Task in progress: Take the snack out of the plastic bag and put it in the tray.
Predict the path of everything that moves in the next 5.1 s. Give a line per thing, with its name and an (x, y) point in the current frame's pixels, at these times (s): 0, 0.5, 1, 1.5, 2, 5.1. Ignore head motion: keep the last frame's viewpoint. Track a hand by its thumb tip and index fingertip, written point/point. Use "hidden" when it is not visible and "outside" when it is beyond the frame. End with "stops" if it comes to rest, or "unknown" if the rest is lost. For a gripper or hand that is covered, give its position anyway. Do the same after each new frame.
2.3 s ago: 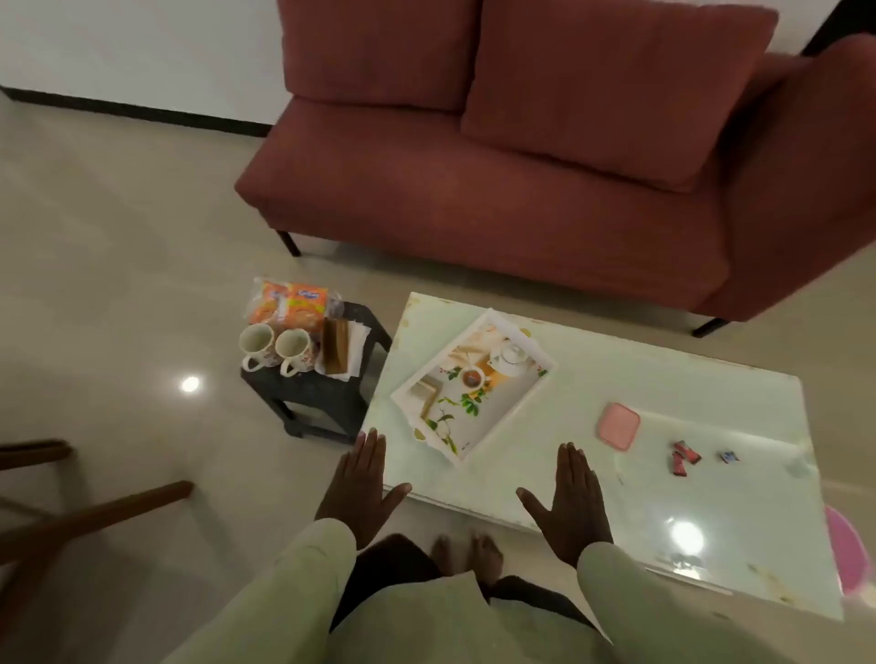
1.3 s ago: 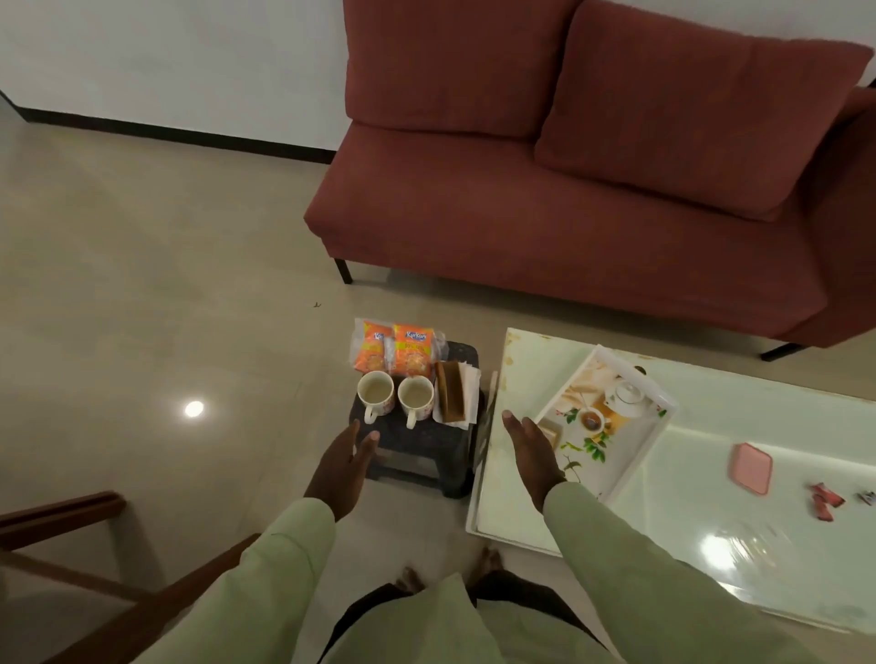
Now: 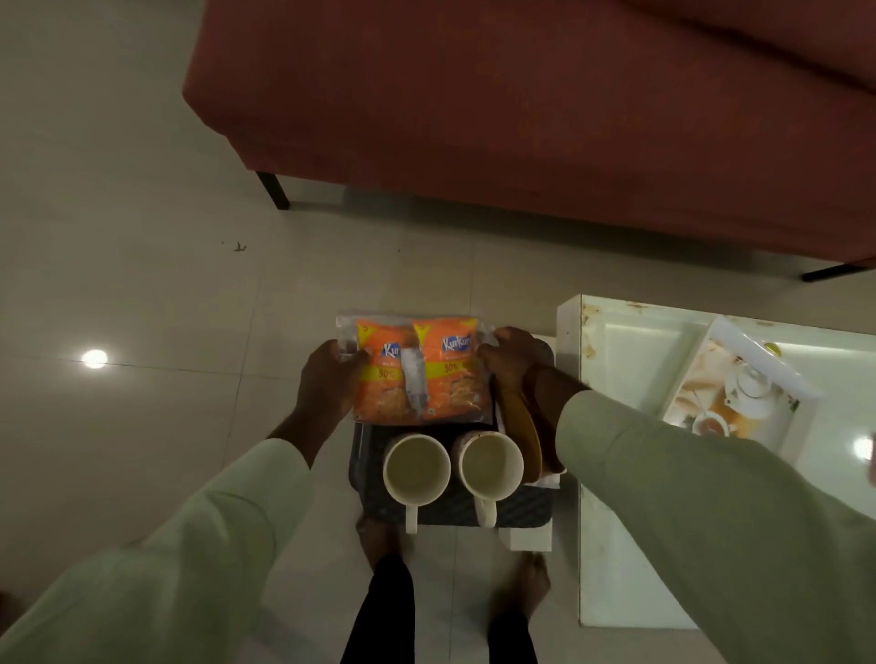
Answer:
clear zip plastic bag: (416, 367) (393, 343) (587, 456) hidden hidden hidden
orange Kurkure snack packet: (385, 370) (362, 356) (487, 473) hidden hidden hidden
orange Kurkure snack packet: (450, 367) (433, 344) (668, 462) hidden hidden hidden
left hand: (370, 348)/(366, 356) (335, 333)/(330, 341) (446, 431)/(442, 401) outside outside unknown
right hand: (476, 335)/(485, 340) (465, 331)/(475, 312) (727, 414)/(711, 407) unknown

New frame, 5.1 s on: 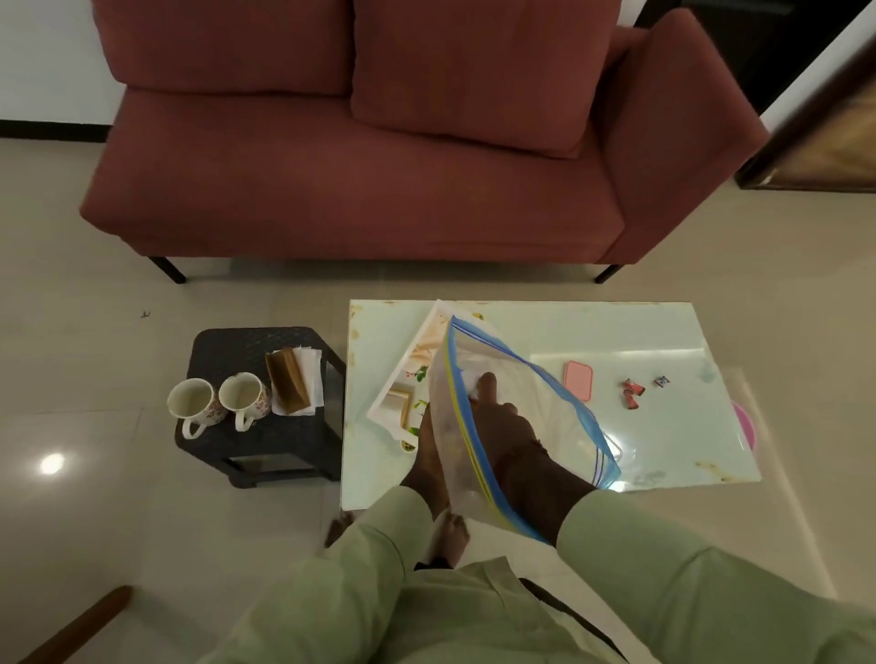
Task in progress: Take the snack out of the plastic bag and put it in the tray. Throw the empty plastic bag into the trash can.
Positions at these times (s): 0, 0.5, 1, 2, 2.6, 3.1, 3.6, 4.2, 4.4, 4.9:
clear zip plastic bag: hidden hidden (449, 401) (420, 425) (446, 392) (438, 418) (565, 490) (746, 518) (769, 498) (850, 474)
orange Kurkure snack packet: hidden hidden (581, 273) (462, 343) (473, 348) stops
orange Kurkure snack packet: hidden (481, 420) (627, 349) (441, 361) stops
orange Kurkure snack packet: hidden hidden (621, 435) (434, 383) hidden hidden (438, 386) stops

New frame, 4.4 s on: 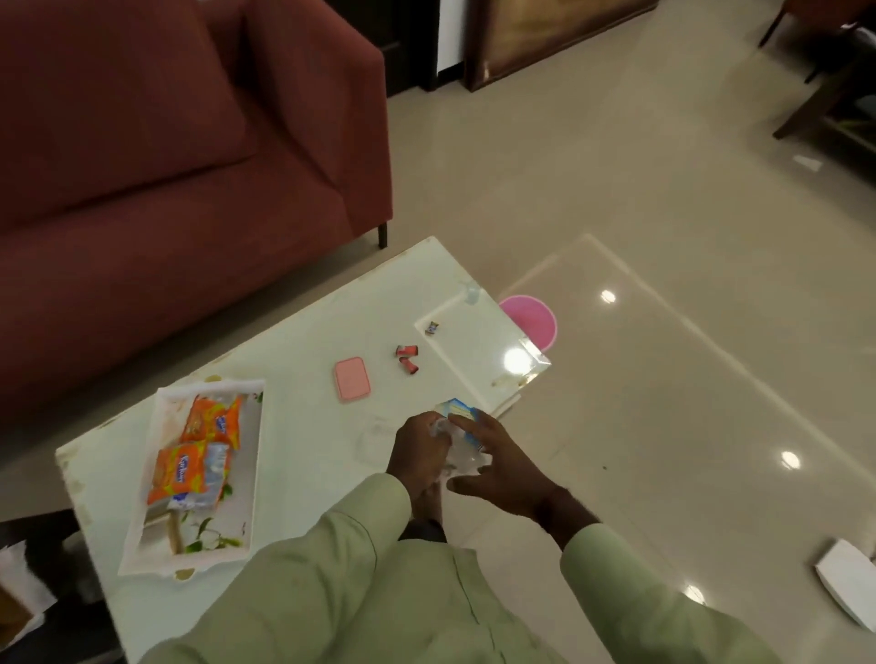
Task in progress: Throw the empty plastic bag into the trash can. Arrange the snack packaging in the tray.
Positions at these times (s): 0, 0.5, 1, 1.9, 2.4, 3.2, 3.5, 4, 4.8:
clear zip plastic bag: (460, 435) (551, 346) (584, 289) (525, 317) stops
left hand: (446, 426)/(450, 423) (553, 363)/(548, 341) (580, 291)/(578, 293) (516, 329)/(516, 327) (556, 310)/(538, 285) (575, 295)/(544, 267) (571, 309)/(535, 282) (474, 382)/(426, 368) (293, 537)/(226, 542)
right hand: (449, 484)/(448, 418) (562, 365)/(553, 346) (600, 303)/(595, 293) (538, 333)/(549, 312) (571, 305)/(584, 282) (612, 289)/(620, 251) (590, 296)/(593, 256) (504, 353)/(492, 305) (330, 476)/(318, 415)

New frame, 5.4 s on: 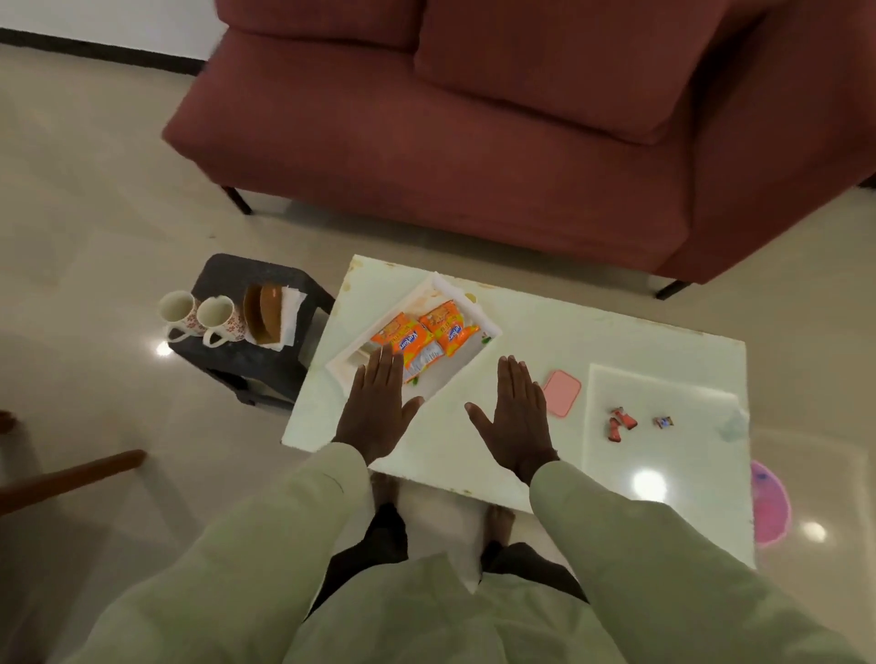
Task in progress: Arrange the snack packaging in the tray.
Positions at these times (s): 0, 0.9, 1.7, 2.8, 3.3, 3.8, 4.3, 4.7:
orange Kurkure snack packet: (450, 327) (451, 326) (435, 299) (435, 291) stops
orange Kurkure snack packet: (401, 337) (401, 337) (401, 337) (400, 347) (412, 337) (473, 311) (468, 322) (476, 320)
orange Kurkure snack packet: (423, 359) (423, 359) (423, 359) (423, 359) (423, 359) (423, 359) (423, 359) (407, 368)
left hand: (419, 396)/(395, 352) (427, 305)/(424, 300) (418, 316)/(419, 320) (380, 334)/(381, 333) (379, 324)/(384, 320) (453, 337)/(456, 336) (446, 340)/(448, 344) (378, 359)/(379, 352)
right hand: (471, 404)/(506, 361) (460, 328)/(464, 335) (445, 272)/(448, 277) (407, 370)/(406, 375) (419, 341)/(417, 343) (481, 294)/(484, 300) (486, 305)/(495, 293) (410, 397)/(412, 370)

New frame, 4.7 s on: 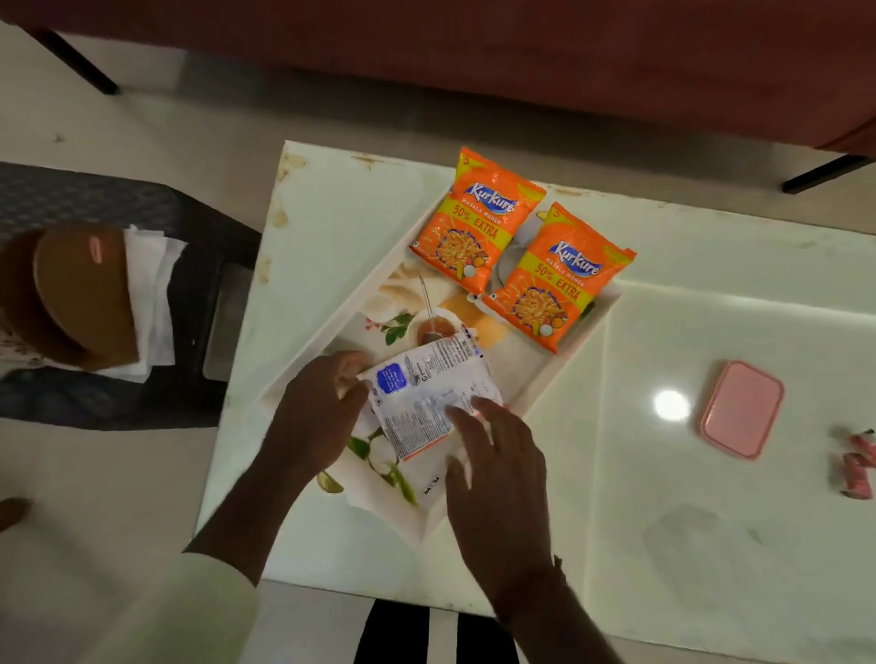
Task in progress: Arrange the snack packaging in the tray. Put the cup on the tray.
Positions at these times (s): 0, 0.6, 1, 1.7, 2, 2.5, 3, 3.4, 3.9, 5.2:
orange Kurkure snack packet: (431, 392) (471, 318) (492, 282) stops
left hand: (366, 380)/(368, 360) (376, 317)/(399, 311) (486, 356)/(464, 295) (395, 628)/(327, 471) outside unknown
right hand: (452, 470)/(449, 410) (497, 333)/(487, 327) (515, 290)/(520, 297) (544, 636)/(689, 481) outside unknown

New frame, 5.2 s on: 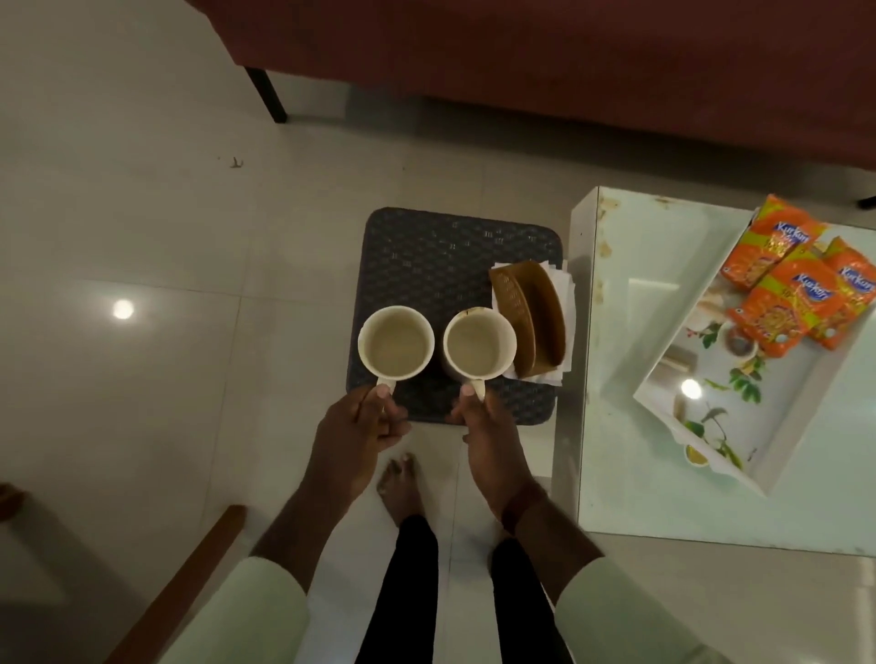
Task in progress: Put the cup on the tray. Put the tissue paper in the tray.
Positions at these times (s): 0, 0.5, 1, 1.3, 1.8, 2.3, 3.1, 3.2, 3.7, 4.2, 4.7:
white floral mug: (396, 344) (473, 342) (832, 312) (815, 336) (768, 339) stops
white floral mug: (479, 345) (644, 374) outside outside (815, 379) stops
brown tissue holder: (530, 319) (530, 319) (530, 319) (530, 319) (530, 319) (530, 319) (530, 330) (528, 330) (572, 341) (698, 412) (706, 413)
left hand: (378, 388)/(393, 415) (444, 415)/(460, 465) (800, 357)/(812, 400) (788, 363)/(803, 395) (745, 364)/(759, 388) (776, 362)/(766, 342) (515, 299)/(563, 273) (523, 302)/(560, 280) (566, 317)/(602, 284) (687, 400)/(709, 367) (705, 411)/(717, 376)
right hand: (466, 384)/(451, 404) (658, 457)/(589, 457) outside (869, 426)/(859, 445) (805, 411)/(766, 411) (827, 425)/(831, 433) (521, 353)/(568, 327) (521, 351)/(560, 331) (576, 361)/(603, 344) (723, 456)/(756, 424) (739, 458)/(778, 427)

